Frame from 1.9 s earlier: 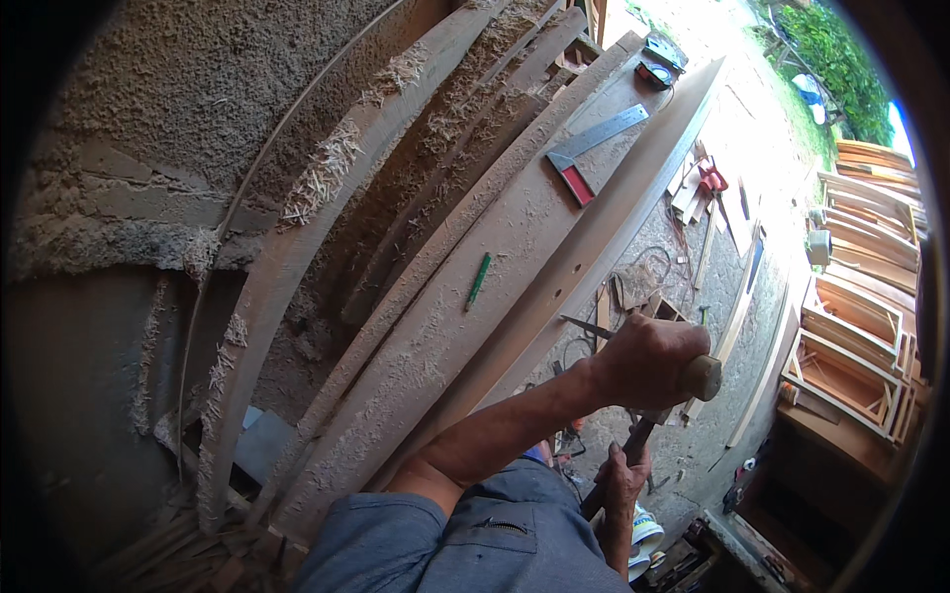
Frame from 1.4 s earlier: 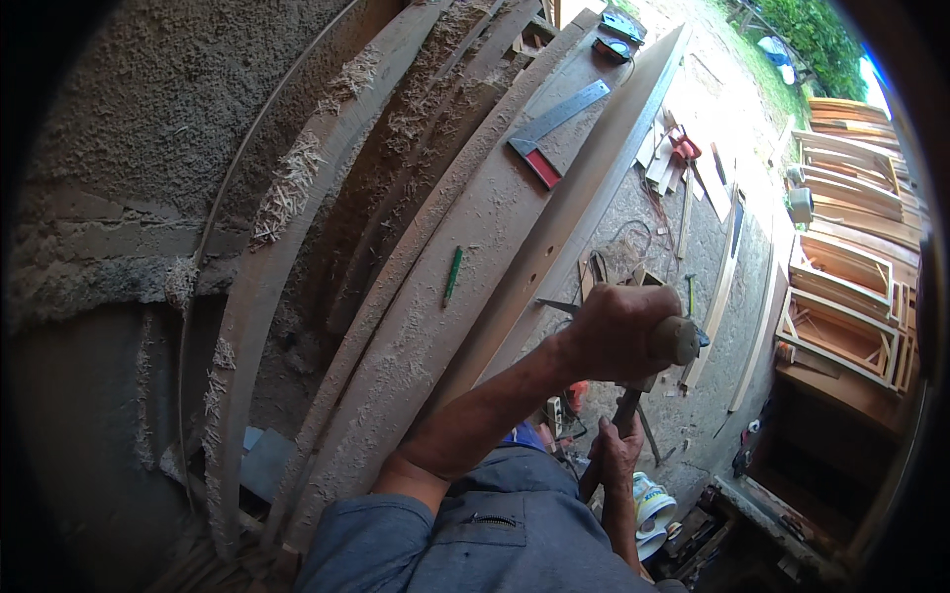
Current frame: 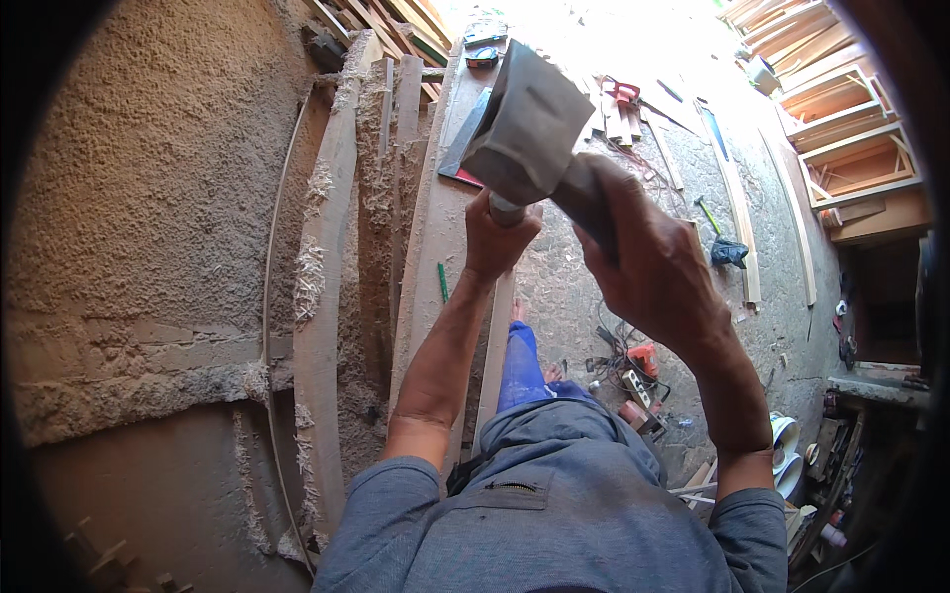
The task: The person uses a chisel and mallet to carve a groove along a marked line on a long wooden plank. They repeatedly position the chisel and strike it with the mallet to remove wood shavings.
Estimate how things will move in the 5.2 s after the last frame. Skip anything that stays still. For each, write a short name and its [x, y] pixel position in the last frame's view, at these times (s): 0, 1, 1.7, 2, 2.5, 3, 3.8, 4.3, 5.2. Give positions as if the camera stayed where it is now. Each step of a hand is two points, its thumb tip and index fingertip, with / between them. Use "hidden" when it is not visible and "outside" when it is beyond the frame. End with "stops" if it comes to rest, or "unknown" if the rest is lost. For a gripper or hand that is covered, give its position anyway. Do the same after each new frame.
wooden-handled chisel: [505, 216] [459, 248] [513, 176] [501, 177] [505, 176] [516, 161] [506, 171] [519, 182] [505, 166]
hatchet with wooden handle: [572, 181] [585, 239] [601, 214] [598, 196] [625, 63] [718, 29] [632, 219] [604, 191] [560, 137]
left hand: [535, 215]/[524, 200] [482, 218]/[472, 228] [531, 170]/[519, 167] [524, 176]/[513, 172] [530, 170]/[520, 170] [536, 156]/[526, 156] [518, 161]/[508, 160] [540, 178]/[526, 170] [529, 161]/[518, 153]
right hand: [587, 234]/[590, 177] [584, 279]/[596, 231] [590, 261]/[599, 210] [592, 239]/[600, 186] [594, 106]/[600, 73] outside [612, 263]/[618, 222] [589, 238]/[600, 186] [592, 169]/[583, 125]

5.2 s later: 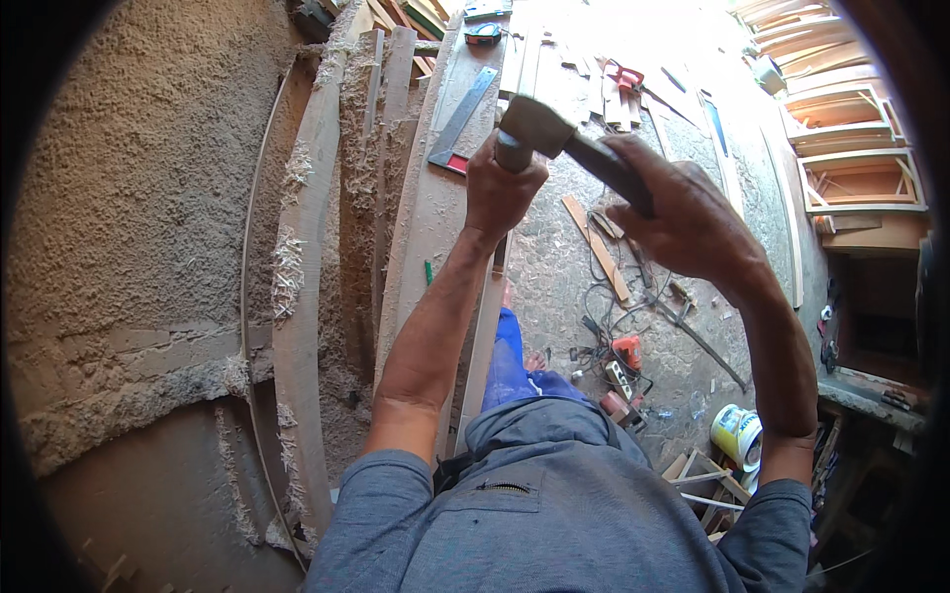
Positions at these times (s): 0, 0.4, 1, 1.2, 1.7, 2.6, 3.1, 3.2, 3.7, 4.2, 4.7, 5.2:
wooden-handled chisel: [511, 166] [507, 165] [503, 161] [513, 202] [501, 180] [438, 258] [464, 237] [472, 228] [498, 249] [511, 254] [531, 263] [559, 275]
hatchet with wooden handle: [586, 153] [572, 105] [569, 75] [596, 149] [557, 148] [564, 238] [593, 286] [595, 285] [617, 274] [587, 301] [601, 301] [683, 316]
left hand: [538, 163]/[526, 152] [532, 157]/[522, 161] [532, 151]/[522, 162] [544, 182]/[528, 182] [532, 182]/[518, 189] [481, 243]/[458, 243] [506, 226]/[486, 227] [511, 218]/[492, 217] [530, 247]/[514, 242] [553, 251]/[541, 228] [580, 247]/[566, 234] [573, 255]/[556, 255]
right hand: [619, 196]/[615, 142] [611, 102]/[616, 77] [619, 92]/[617, 74] [624, 183]/[619, 144] [585, 189]/[579, 160] [560, 266]/[571, 251] [577, 304]/[591, 278] [576, 307]/[591, 281] [601, 319]/[640, 246] [606, 331]/[611, 287] [654, 294]/[662, 269] [649, 346]/[673, 301]

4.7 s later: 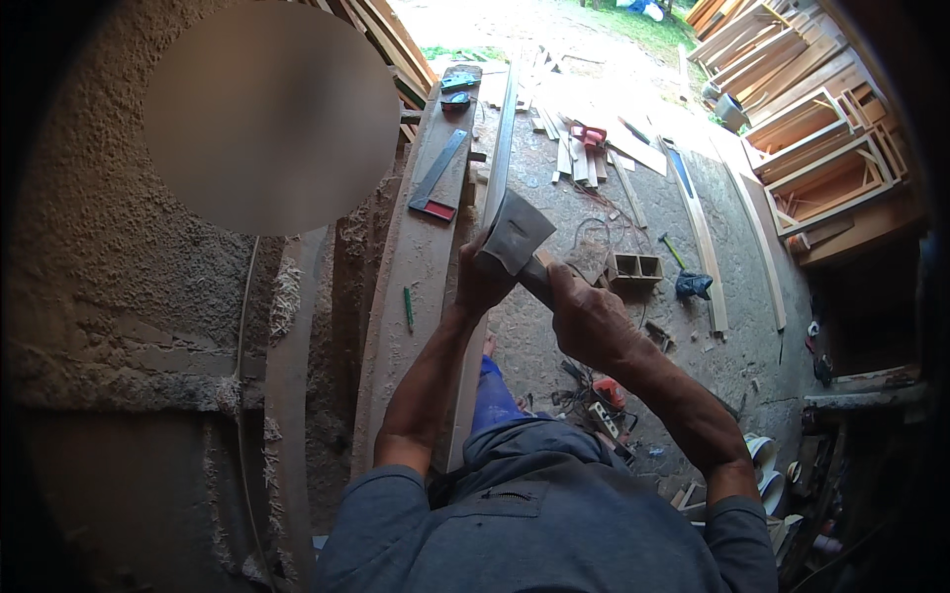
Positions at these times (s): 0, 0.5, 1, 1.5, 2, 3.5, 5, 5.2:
wooden-handled chisel: [484, 267] [506, 273] [499, 222] [506, 224] [493, 223] [497, 224] [488, 219] [497, 228]
hatchet with wooden handle: [534, 276] [616, 290] [608, 319] [607, 319] [603, 324] [615, 173] [542, 186] [565, 191]
left hand: [523, 251]/[510, 240] [517, 257]/[502, 257] [526, 218]/[510, 218] [527, 219]/[511, 218] [520, 217]/[503, 217] [520, 216]/[508, 212] [522, 204]/[515, 197] [521, 219]/[512, 213]
right hand: [578, 265]/[581, 243] [589, 320]/[605, 281] [585, 340]/[596, 310] [583, 339]/[594, 316] [581, 344]/[592, 324] [584, 202]/[597, 153] [575, 183]/[569, 166] [580, 223]/[576, 185]

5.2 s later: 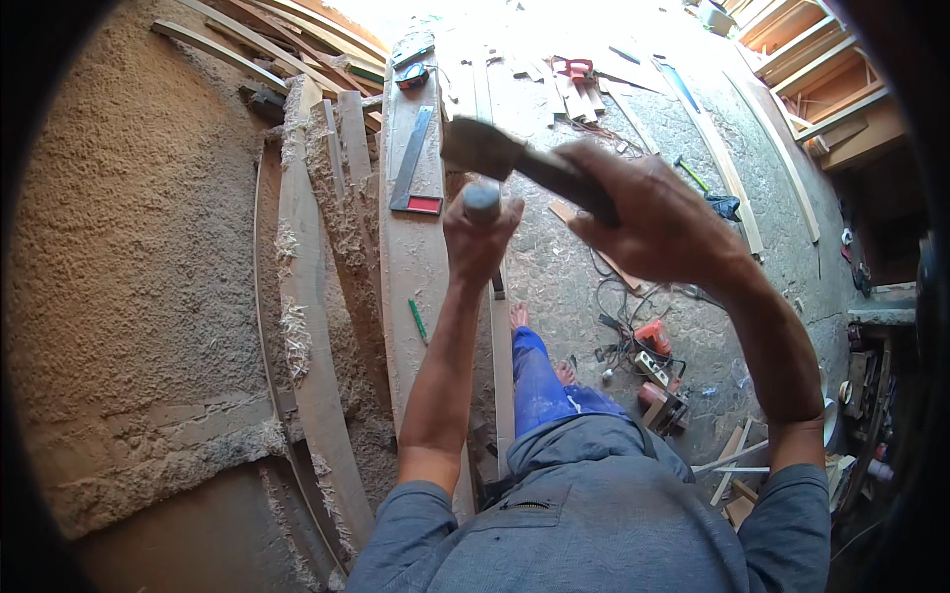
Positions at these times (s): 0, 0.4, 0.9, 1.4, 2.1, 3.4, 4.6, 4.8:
wooden-handled chisel: [484, 216] [474, 204] [487, 180] [516, 363] [450, 285] [496, 238] [488, 259] [491, 261]
hatchet with wooden handle: [546, 172] [501, 166] [585, 61] [579, 276] [571, 236] [622, 309] [619, 297] [593, 270]
left hand: [509, 198]/[498, 193] [500, 175]/[495, 179] [495, 160]/[490, 166] [551, 402]/[538, 404] [487, 265]/[472, 272] [524, 238]/[506, 237] [512, 252]/[500, 254] [510, 257]/[498, 250]
right hand: [576, 212]/[559, 160] [559, 149]/[544, 129] [541, 68]/[538, 44] [593, 301]/[590, 274] [573, 263]/[579, 238] [604, 332]/[613, 304] [609, 346]/[623, 275] [600, 321]/[606, 244]

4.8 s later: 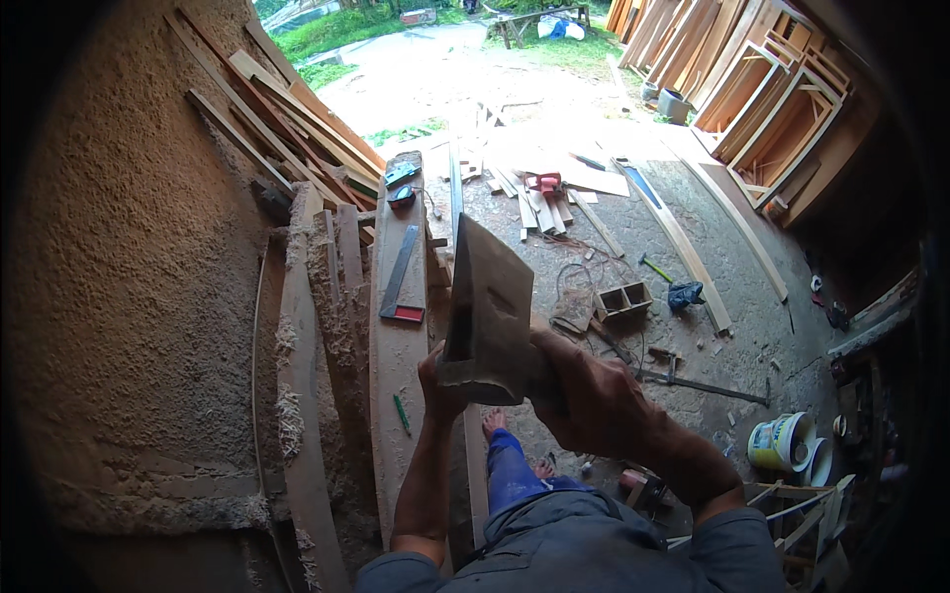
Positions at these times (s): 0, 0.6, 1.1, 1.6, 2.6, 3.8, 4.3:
wooden-handled chisel: [463, 362] [471, 367] [469, 372] [467, 378] [457, 382] [455, 340] [454, 464]
hatchet with wooden handle: [527, 356] [820, 314] [521, 360] [548, 372] hidden hidden hidden
left hand: [478, 359]/[468, 354] [493, 362]/[483, 366] [487, 359]/[477, 353] [493, 368]/[478, 368] [474, 375]/[463, 375] [485, 331]/[470, 333] [503, 431]/[483, 400]
right hand: [538, 394]/[532, 335] [620, 316]/[638, 294] [544, 394]/[535, 370] [562, 401]/[565, 379] [626, 512]/[630, 512] [631, 505]/[636, 503] [640, 498]/[649, 492]

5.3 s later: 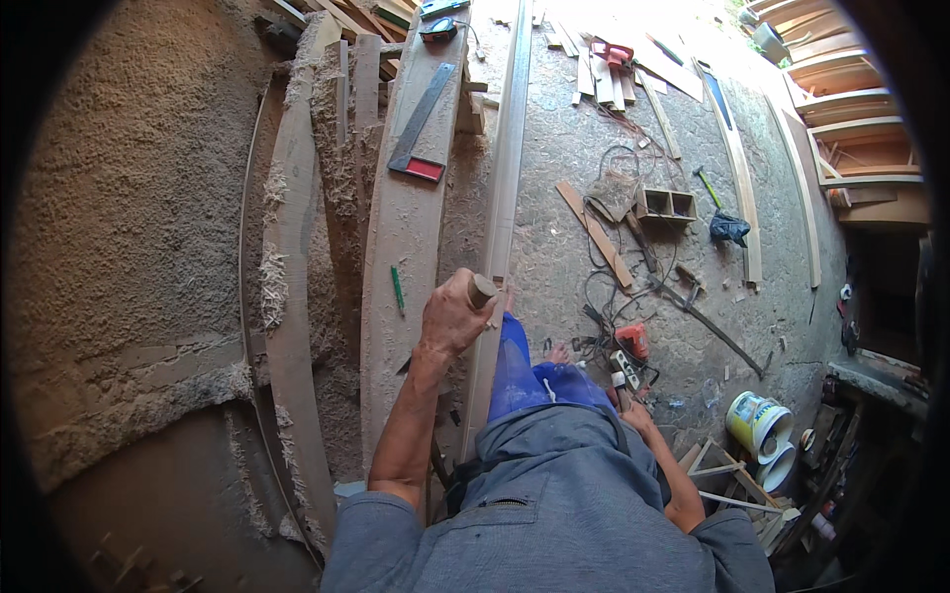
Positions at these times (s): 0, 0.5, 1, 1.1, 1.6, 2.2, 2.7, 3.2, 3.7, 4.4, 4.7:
wooden-handled chisel: [457, 316] [502, 198] [483, 278] [506, 299] [590, 326] [600, 329] [593, 417] [584, 417] [621, 344] [492, 183] [498, 190]
hatchet with wooden handle: [623, 397] [620, 397] [608, 403] [611, 395] [606, 331] [617, 347] [598, 427] [592, 431] [635, 375] [629, 304] [631, 330]
left hand: [497, 297]/[479, 284] [542, 194]/[521, 195] [511, 252]/[490, 253] [530, 274]/[508, 274] [601, 306]/[591, 304] [499, 324]/[488, 272] [467, 321]/[455, 276] [476, 318]/[459, 277] [503, 293]/[494, 277] [534, 176]/[522, 165] [538, 188]/[523, 190]
right hand: [614, 418]/[619, 412] [608, 415]/[614, 406] [593, 417]/[606, 419] [596, 412]/[611, 409] [594, 363]/[605, 336] [608, 368]/[622, 351] [587, 432]/[589, 431] [578, 437]/[584, 438] [623, 379]/[634, 367] [602, 333]/[614, 306] [609, 354]/[621, 335]

